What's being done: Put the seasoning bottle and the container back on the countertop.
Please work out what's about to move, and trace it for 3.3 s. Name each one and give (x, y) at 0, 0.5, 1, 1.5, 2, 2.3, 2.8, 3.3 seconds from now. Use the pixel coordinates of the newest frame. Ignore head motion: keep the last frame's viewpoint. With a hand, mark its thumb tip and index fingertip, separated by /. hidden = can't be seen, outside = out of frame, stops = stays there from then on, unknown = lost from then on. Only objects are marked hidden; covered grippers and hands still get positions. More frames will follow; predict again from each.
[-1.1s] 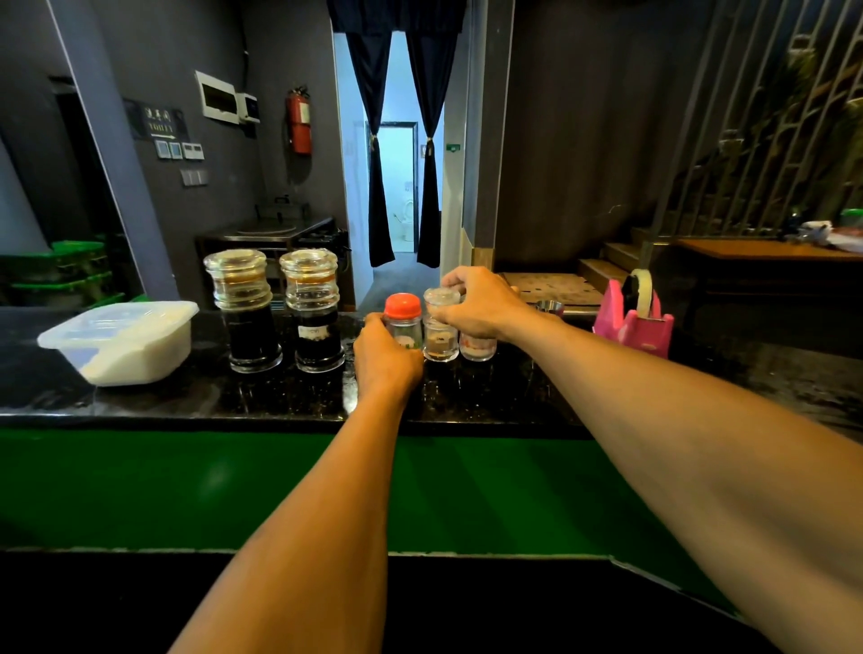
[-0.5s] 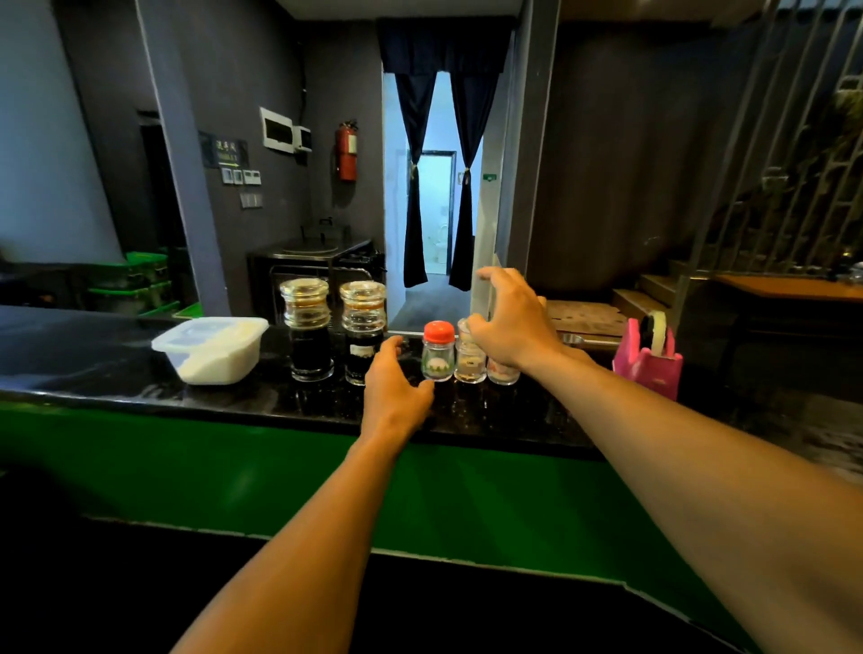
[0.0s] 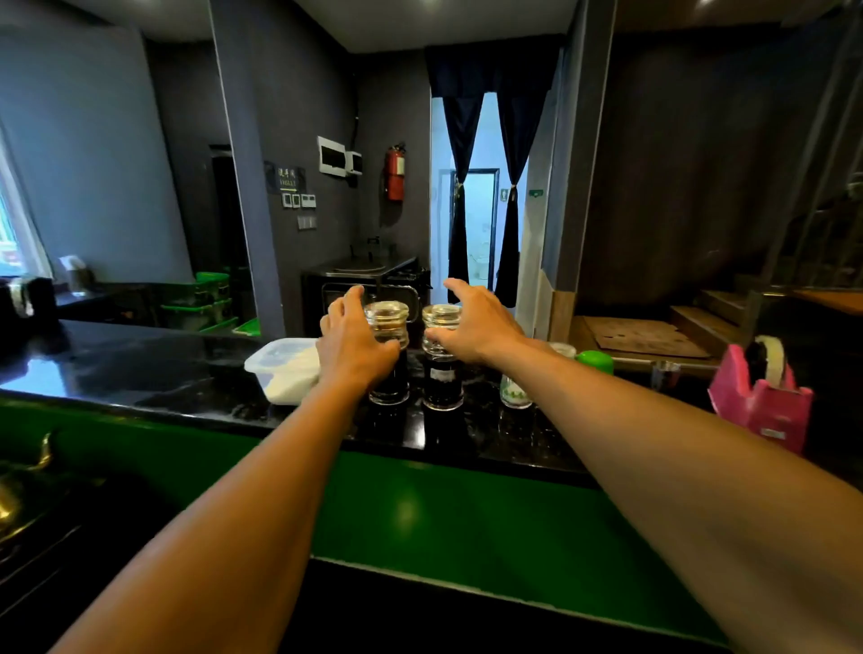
tall glass bottle of dark sauce: (388, 355) (404, 356) (431, 355) (430, 352) (411, 353) stops
labeled glass bottle of dark sauce: (442, 359) (458, 358) (472, 356) (473, 354) (477, 336) stops
white lidded plastic container: (287, 369) (287, 369) (287, 369) (287, 369) (298, 369) (307, 368) (355, 365) (374, 359)
left hand: (396, 342)/(359, 287) (424, 329)/(406, 292) (449, 330)/(431, 291) (454, 332)/(425, 287) (350, 370)/(324, 325) (335, 375)/(315, 334) (382, 375)/(364, 332) (395, 373)/(380, 330)
right hand: (425, 330)/(447, 279) (434, 331)/(450, 306) (449, 332)/(462, 311) (450, 328)/(467, 294) (376, 340)/(382, 293) (361, 353)/(369, 315) (431, 337)/(431, 308) (431, 337)/(428, 292)

